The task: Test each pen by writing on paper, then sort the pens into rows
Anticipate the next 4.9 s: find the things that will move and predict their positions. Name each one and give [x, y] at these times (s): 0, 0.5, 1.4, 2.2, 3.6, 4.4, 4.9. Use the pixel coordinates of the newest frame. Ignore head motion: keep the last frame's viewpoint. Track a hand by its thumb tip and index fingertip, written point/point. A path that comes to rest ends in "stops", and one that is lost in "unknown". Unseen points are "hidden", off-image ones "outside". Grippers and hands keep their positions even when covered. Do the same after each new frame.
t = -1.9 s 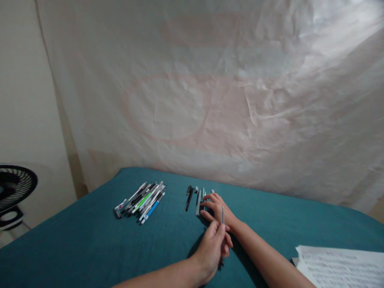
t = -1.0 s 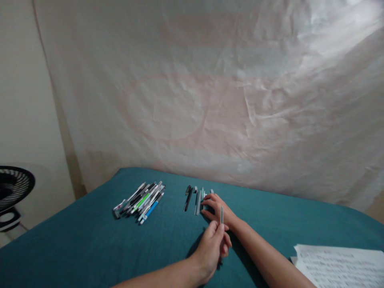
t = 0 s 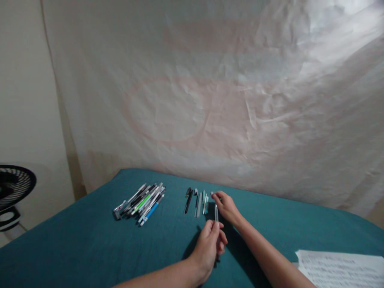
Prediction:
translucent gray pen barrel: [217, 230] [220, 238] [209, 217] stops
left hand: [218, 222]/[222, 228] [221, 223]/[225, 227] [212, 215]/[213, 217] [210, 214]/[212, 216] stops
right hand: [213, 195]/[210, 198] [218, 206]/[219, 216] [231, 217]/[231, 233] [231, 219]/[229, 233] [230, 220]/[227, 229] stops

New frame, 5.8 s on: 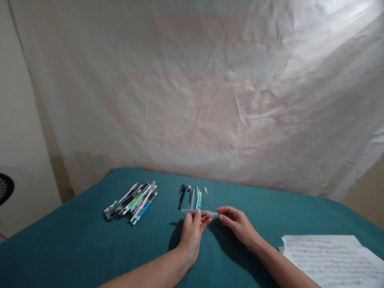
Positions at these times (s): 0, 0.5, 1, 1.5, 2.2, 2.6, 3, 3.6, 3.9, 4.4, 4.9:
translucent gray pen barrel: [199, 212] [197, 212] [197, 211] [198, 212] [197, 212] [197, 212] [196, 213] [197, 212] [198, 213] [203, 215] [213, 201]
thin dark ink refill: hidden hidden hidden hidden hidden [221, 218] [236, 210] [211, 200] [209, 201] stops
right hand: [221, 217]/[217, 213] [224, 208]/[220, 207] [210, 195]/[207, 193] [206, 195]/[206, 196] [215, 209]/[213, 213] [232, 221]/[228, 223] [252, 217]/[249, 219] [219, 210]/[215, 206] [214, 213]/[212, 208] [211, 214]/[213, 220] [215, 207]/[216, 208]

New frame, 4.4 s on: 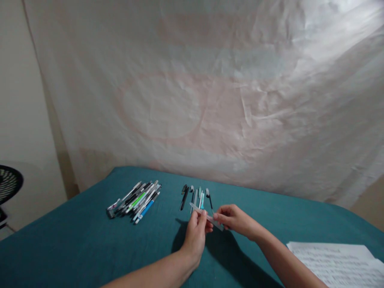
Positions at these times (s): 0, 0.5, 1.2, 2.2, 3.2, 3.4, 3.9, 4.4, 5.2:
translucent gray pen barrel: [206, 217] [217, 203] [213, 205] stops
white pen: hidden hidden hidden hidden [166, 208] [167, 203] [215, 237] [219, 241] [217, 244]
small clear pen cap: hidden hidden hidden hidden hidden hidden [225, 206] [227, 210] [223, 196]
left hand: [206, 212]/[208, 217] [205, 211]/[207, 214] [205, 212]/[208, 215] [160, 197]/[156, 190] [172, 203]/[167, 203] [174, 196]/[169, 198] [223, 220]/[222, 230] [228, 214]/[230, 222] [221, 221]/[226, 222]
right hand: [214, 216]/[216, 223] [218, 209]/[219, 210] [217, 211]/[217, 212] [221, 221]/[221, 222] [222, 221]/[221, 223] [222, 220]/[221, 221] [229, 205]/[223, 215] [229, 208]/[227, 217] [223, 195]/[223, 196]

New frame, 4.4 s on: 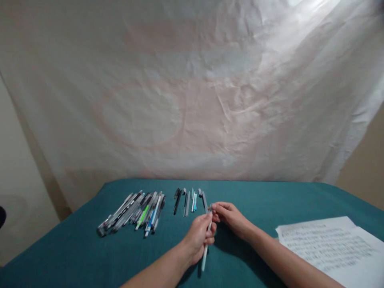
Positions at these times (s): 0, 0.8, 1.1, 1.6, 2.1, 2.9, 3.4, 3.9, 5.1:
small clear pen cap: [211, 209] [212, 195] [207, 192] stops
left hand: [214, 212]/[217, 220] [210, 220]/[215, 220] [209, 219]/[214, 219] [206, 217]/[211, 219] [213, 218]/[217, 224] stops
right hand: [214, 206]/[214, 215] [212, 194]/[213, 195] [206, 190]/[208, 191] [206, 190]/[208, 194] [211, 210]/[216, 217] [214, 207]/[217, 216] [215, 208]/[217, 216] [216, 208]/[218, 217] [218, 205]/[212, 212]

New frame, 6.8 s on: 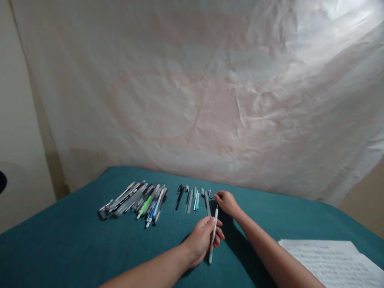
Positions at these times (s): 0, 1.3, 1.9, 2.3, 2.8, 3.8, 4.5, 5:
white pen: [214, 236] [213, 235] [208, 218] [217, 202] stops
clear pen with black ink: [161, 207] [161, 207] [161, 207] [161, 207] [161, 207] [161, 206] [211, 245] [219, 250]
left hand: [216, 217]/[220, 224] [215, 216]/[220, 224] [207, 205]/[212, 208] [203, 199]/[202, 195] [170, 203]/[168, 200] [168, 201]/[165, 201] [221, 227]/[215, 234] [229, 222]/[232, 231]
right hand: [213, 194]/[215, 200] [213, 191]/[216, 197] [213, 217]/[214, 224] [219, 206]/[220, 212] [217, 204]/[221, 212] [210, 241]/[210, 249] [229, 212]/[220, 214] [228, 214]/[227, 222]

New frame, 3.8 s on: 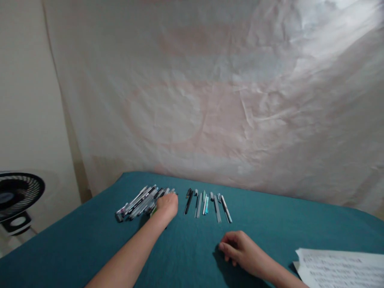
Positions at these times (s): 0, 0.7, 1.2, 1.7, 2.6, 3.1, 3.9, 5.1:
clear pen with black ink: [172, 210] [222, 249] [232, 256] [225, 262] [224, 261] [224, 261] [225, 256] [223, 261]
black pen cap: hidden [234, 227] [238, 226] [235, 230] [237, 232] [236, 229] [231, 197] [230, 198]
left hand: [178, 205]/[175, 204] [230, 232]/[224, 238] [239, 227]/[242, 236] [234, 228]/[237, 239] [235, 228]/[237, 239] [237, 228]/[238, 241] [233, 228]/[234, 238] [234, 232]/[235, 239]
right hand: [220, 245]/[221, 255] [238, 217]/[230, 218] [238, 219]/[237, 227] [236, 223]/[233, 231] [236, 223]/[234, 232] [237, 222]/[233, 228] [228, 193]/[230, 197] [233, 214]/[236, 220]

